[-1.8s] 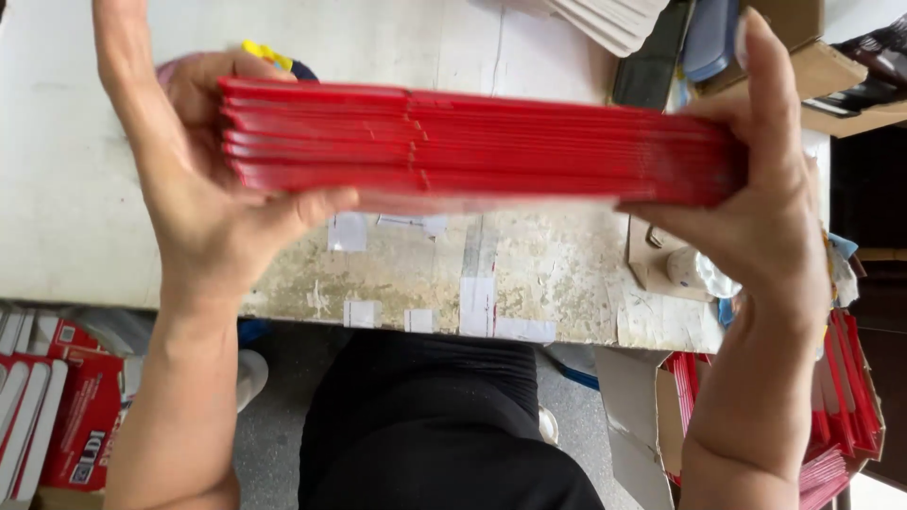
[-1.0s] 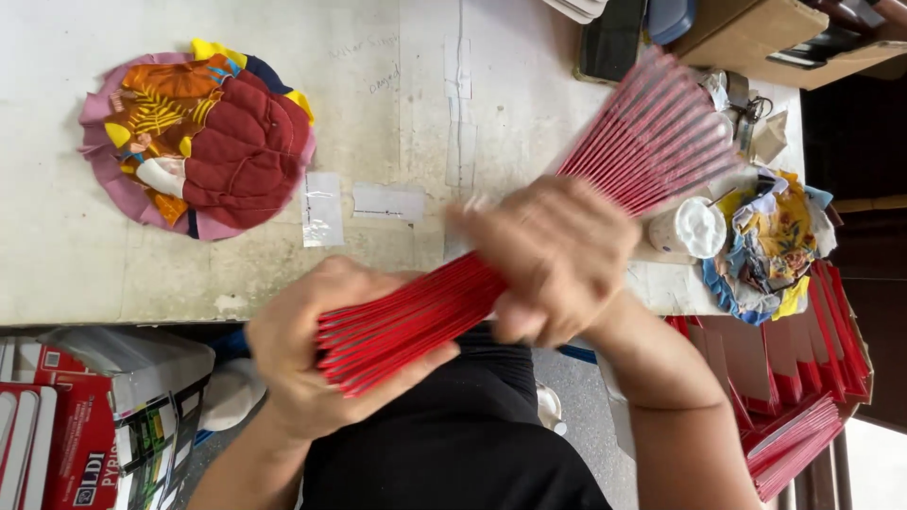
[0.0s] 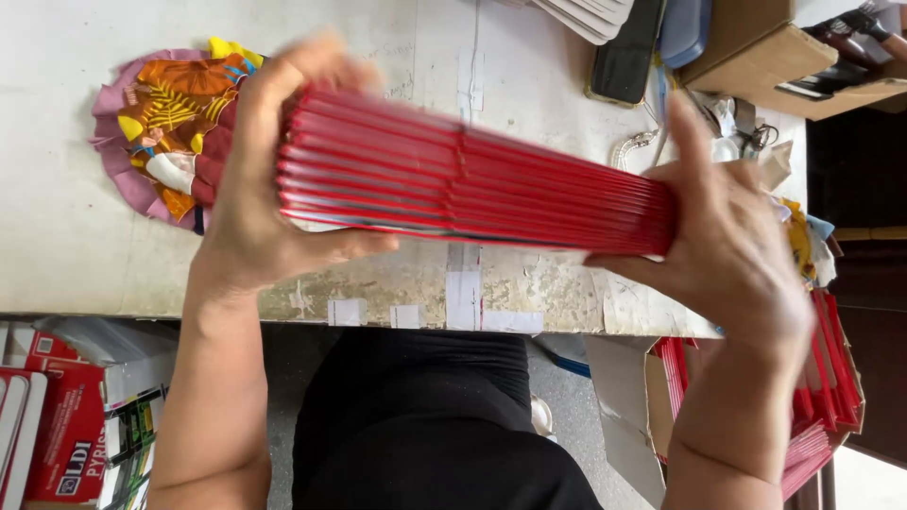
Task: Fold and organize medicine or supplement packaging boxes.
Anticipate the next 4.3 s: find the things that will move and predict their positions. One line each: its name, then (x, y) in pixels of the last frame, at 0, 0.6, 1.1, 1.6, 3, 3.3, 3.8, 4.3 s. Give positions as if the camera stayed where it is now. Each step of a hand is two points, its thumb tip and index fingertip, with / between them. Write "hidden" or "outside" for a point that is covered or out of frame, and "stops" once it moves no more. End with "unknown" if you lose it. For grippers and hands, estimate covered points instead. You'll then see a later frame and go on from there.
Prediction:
stack of flat red medicine cartons: (475, 184) (467, 166) (463, 168) (471, 180) (322, 242) (153, 236) (328, 185) (343, 177)
round maroon, pink and orange patchwork cloth: (191, 135) (191, 135) (191, 135) (191, 135) (191, 135) (202, 87) (668, 177) (653, 199)
left hand: (392, 254)/(334, 104) (389, 268)/(277, 144) (364, 251)/(288, 176) (380, 239)/(293, 142) (215, 302)/(221, 215) (145, 321)/(133, 259) (391, 251)/(436, 134) (429, 253)/(484, 211)
right hand: (589, 255)/(695, 101) (574, 249)/(670, 83) (572, 247)/(673, 87) (575, 247)/(687, 95) (499, 87)/(537, 14) (446, 120)/(462, 91) (687, 167)/(790, 94) (644, 217)/(719, 138)

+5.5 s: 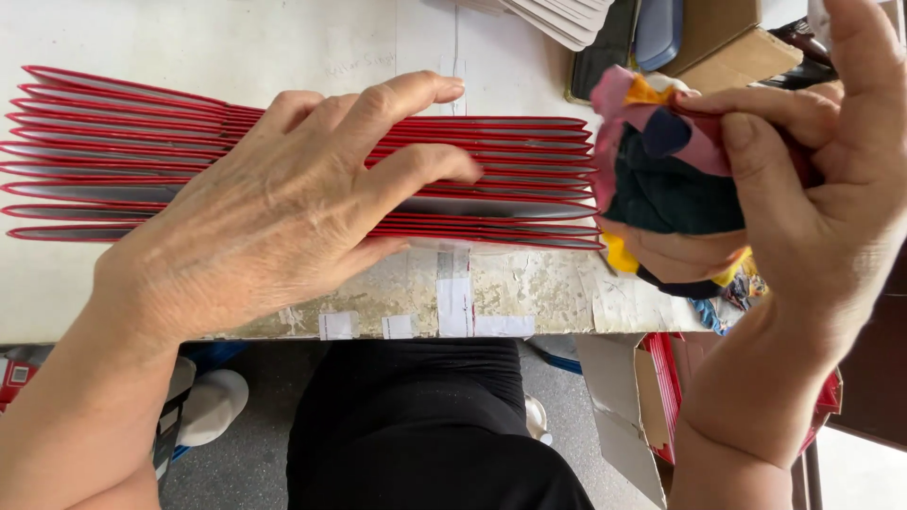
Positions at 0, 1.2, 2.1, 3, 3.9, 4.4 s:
stack of flat red medicine cartons: (305, 170) (303, 173) (293, 170) (294, 208) (291, 251) (295, 255)
round maroon, pink and orange patchwork cloth: (687, 177) (632, 173) (537, 119) (640, 209) (553, 151) (560, 148)
left hand: (398, 249)/(443, 177) (390, 247)/(431, 181) (395, 216)/(426, 165) (381, 263)/(430, 186) (382, 272)/(429, 214) (390, 285)/(436, 218)
right hand: (740, 124)/(813, 39) (625, 133)/(642, 62) (508, 151)/(495, 65) (656, 125)/(660, 66) (510, 220)/(477, 152) (607, 157)/(660, 50)

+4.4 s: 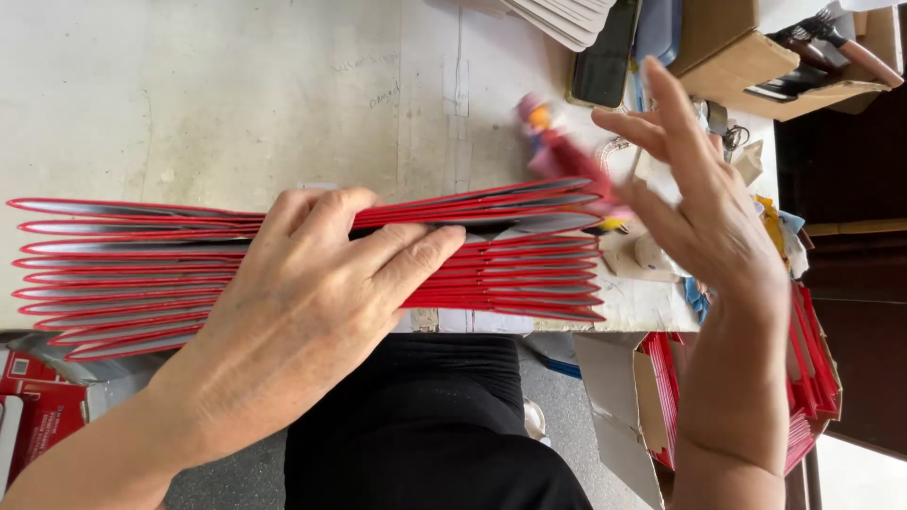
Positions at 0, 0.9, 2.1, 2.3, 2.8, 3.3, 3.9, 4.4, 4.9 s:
stack of flat red medicine cartons: (305, 266) (307, 263) (334, 231) (331, 230) (322, 223) (306, 211) (308, 207) (304, 199) (299, 179)
round maroon, pink and orange patchwork cloth: (567, 159) (527, 181) (522, 160) (520, 164) (667, 203) (557, 228) (678, 221) (619, 239) (552, 235)
left hand: (398, 295)/(445, 229) (418, 297)/(440, 231) (432, 314)/(520, 210) (420, 287)/(517, 209) (429, 263)/(501, 206) (442, 269)/(466, 235) (455, 293)/(499, 224) (449, 282)/(513, 135) (449, 287)/(503, 141)
right hand: (613, 167)/(666, 63) (506, 286)/(589, 157) (491, 199)/(509, 153) (532, 183)/(529, 152) (677, 202)/(740, 153) (563, 279)/(618, 150) (732, 212)/(814, 90) (612, 255)/(679, 149) (542, 258)/(538, 144)

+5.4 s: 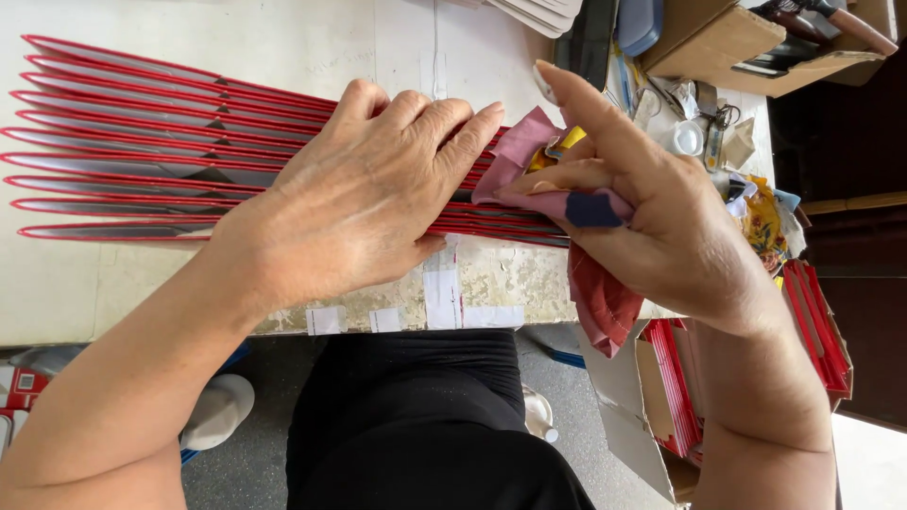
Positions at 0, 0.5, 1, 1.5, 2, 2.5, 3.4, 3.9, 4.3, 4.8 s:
stack of flat red medicine cartons: (291, 159) (292, 165) (299, 172) (308, 185) (331, 184) (293, 206) (303, 193) (300, 165) (308, 197) (337, 204)
round maroon, pink and orange patchwork cloth: (567, 213) (561, 219) (590, 142) (473, 126) stops
left hand: (434, 239)/(483, 106) (441, 240)/(484, 109) (439, 241)/(483, 105) (301, 245)/(288, 78) (199, 330)/outside (208, 336)/outside (221, 296)/outside (213, 252)/outside (203, 284)/(50, 115) (251, 316)/outside
right hand: (580, 209)/(558, 67) (529, 193)/(537, 75) (580, 118)/(640, 23) (476, 235)/(549, 52) (493, 245)/(534, 71) (479, 240)/(538, 59) (480, 231)/(551, 56) (477, 219)/(538, 31) (501, 264)/(606, 62) (519, 233)/(648, 83)

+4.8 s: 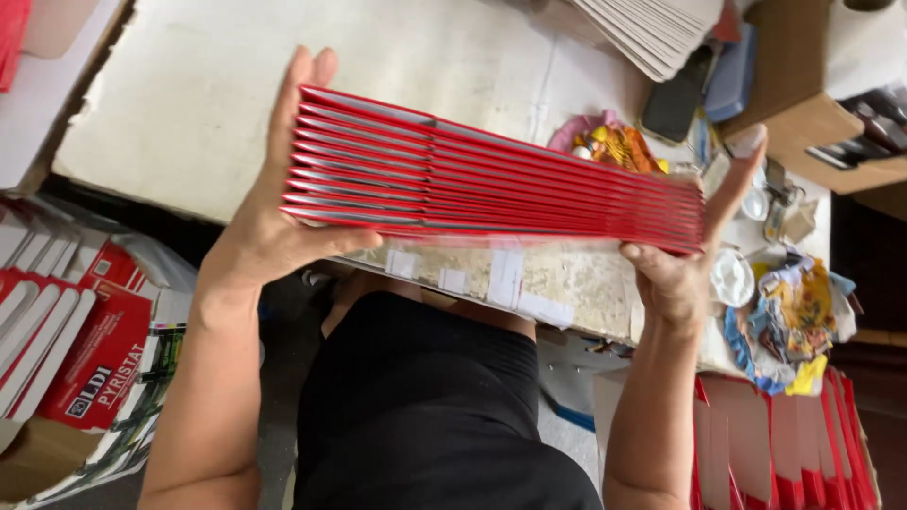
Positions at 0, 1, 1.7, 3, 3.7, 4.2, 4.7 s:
stack of flat red medicine cartons: (489, 181) (480, 206) outside outside outside outside (10, 23)
worn cream box with red side: hidden hidden hidden outside (255, 139) stops
plain white box: hidden hidden outside outside outside (35, 95) outside
left hand: (382, 255)/(298, 75) (379, 236)/(356, 183) (152, 177)/outside outside outside outside outside
right hand: (625, 246)/(759, 154) (482, 244)/(497, 101) (388, 52)/outside outside (169, 148)/outside (33, 103)/(37, 69) outside

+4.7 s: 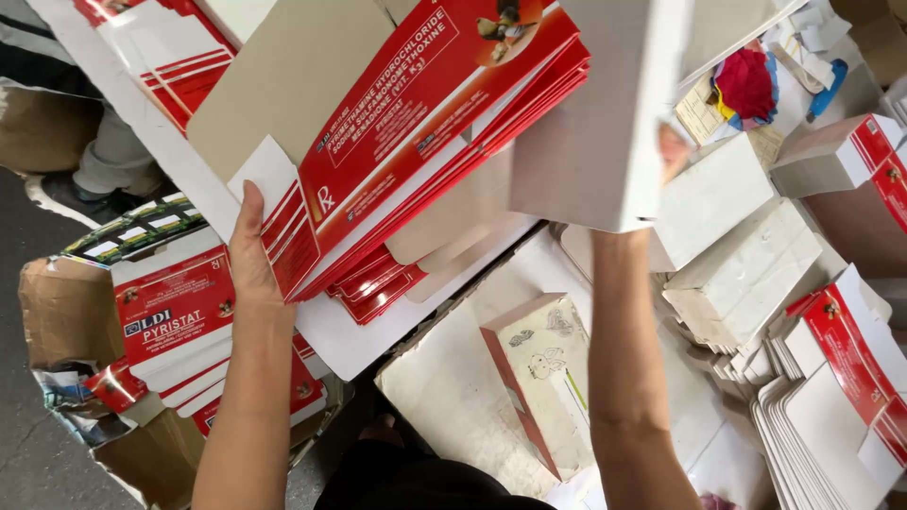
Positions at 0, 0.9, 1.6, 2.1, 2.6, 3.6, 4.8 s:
stack of flat red medicine cartons: (383, 127) (314, 117) (307, 119) (307, 119) (307, 119) hidden hidden
worn cream box with red side: (543, 382) (543, 382) (538, 348) (273, 189) (325, 81) hidden hidden
plain white box: (598, 106) (442, 55) (495, 98) (495, 98) (495, 98) hidden hidden
left hand: (249, 183)/(283, 173) (287, 178)/(197, 133) (256, 151)/(191, 115) (243, 151)/(180, 113) (273, 137)/(224, 102) unknown
right hand: (658, 126)/(641, 130) (442, 114)/outside (519, 371)/(586, 283) (341, 219)/(385, 45) (299, 128)/(351, 13) outside unknown

